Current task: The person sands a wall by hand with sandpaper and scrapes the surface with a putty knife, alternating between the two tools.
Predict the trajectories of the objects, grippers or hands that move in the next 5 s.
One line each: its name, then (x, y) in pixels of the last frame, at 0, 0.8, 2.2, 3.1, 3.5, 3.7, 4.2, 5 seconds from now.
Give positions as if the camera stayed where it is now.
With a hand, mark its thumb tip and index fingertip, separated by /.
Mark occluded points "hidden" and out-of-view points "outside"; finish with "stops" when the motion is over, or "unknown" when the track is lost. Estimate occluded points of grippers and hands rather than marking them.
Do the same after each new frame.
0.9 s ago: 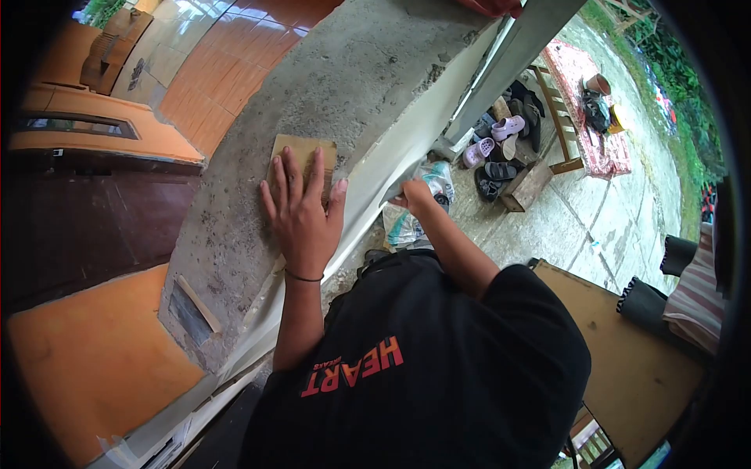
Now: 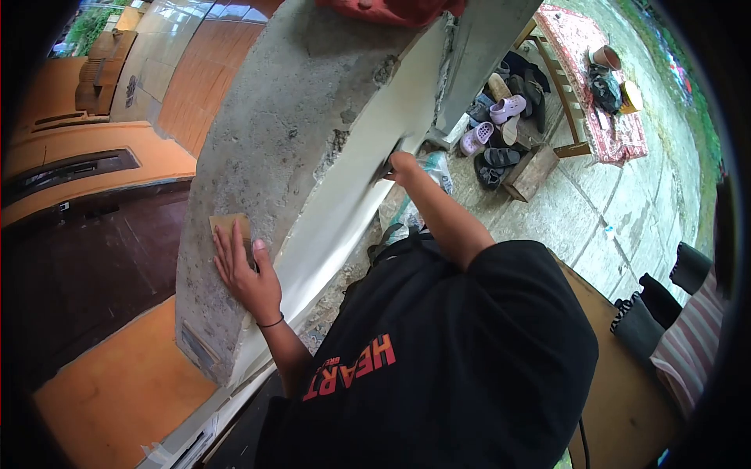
grey sandpaper sheet with tan printed backing: (231, 231) (230, 228) (223, 237) (227, 277) (223, 283) (212, 283) (216, 288) (221, 282)
worn dark grey sandpaper sheet: (391, 162) (413, 124) (387, 109) (315, 233) (301, 252) (327, 209) (332, 209) (338, 197)
left hand: (261, 243)/(237, 223) (257, 239)/(236, 221) (255, 245)/(237, 226) (264, 312)/(257, 293) (271, 312)/(250, 291) (260, 309)/(235, 289) (253, 308)/(232, 291) (259, 307)/(242, 288)
right hand: (388, 156)/(382, 145) (413, 128)/(407, 119) (396, 140)/(404, 93) (327, 243)/(324, 218) (309, 264)/(306, 243) (324, 233)/(336, 201) (327, 236)/(342, 205) (336, 220)/(352, 189)

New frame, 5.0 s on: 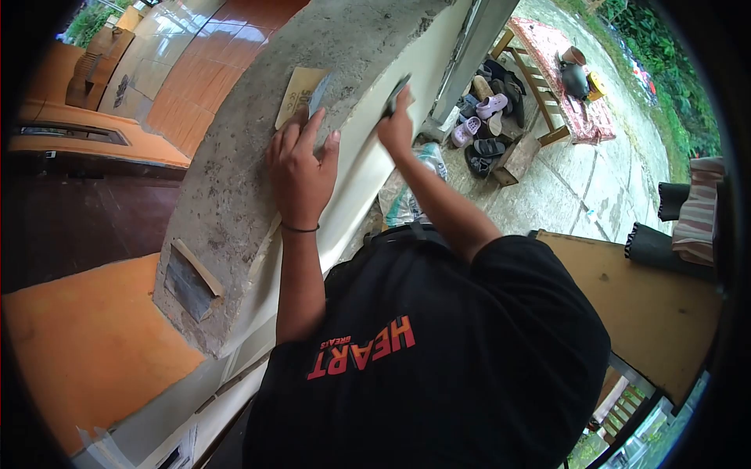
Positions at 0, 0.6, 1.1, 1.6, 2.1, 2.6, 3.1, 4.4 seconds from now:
grey sandpaper sheet with tan printed backing: (302, 96) (313, 81) (264, 84) (260, 89) (347, 138) (396, 241) (433, 257) (342, 330)
worn dark grey sandpaper sheet: (395, 96) (420, 80) (431, 73) (417, 104) (401, 140) (396, 275) (446, 296) (323, 358)
left hand: (338, 137)/(323, 112) (349, 127)/(324, 97) (303, 99)/(277, 92) (295, 107)/(270, 98) (341, 173)/(320, 159) (386, 256)/(373, 230) (434, 268)/(422, 256) (331, 352)/(329, 342)
right hand: (390, 120)/(409, 91) (411, 97)/(422, 81) (426, 83)/(422, 74) (414, 114)/(409, 105) (416, 149)/(407, 144) (422, 229)/(400, 233) (448, 257)/(432, 252) (347, 322)/(356, 307)

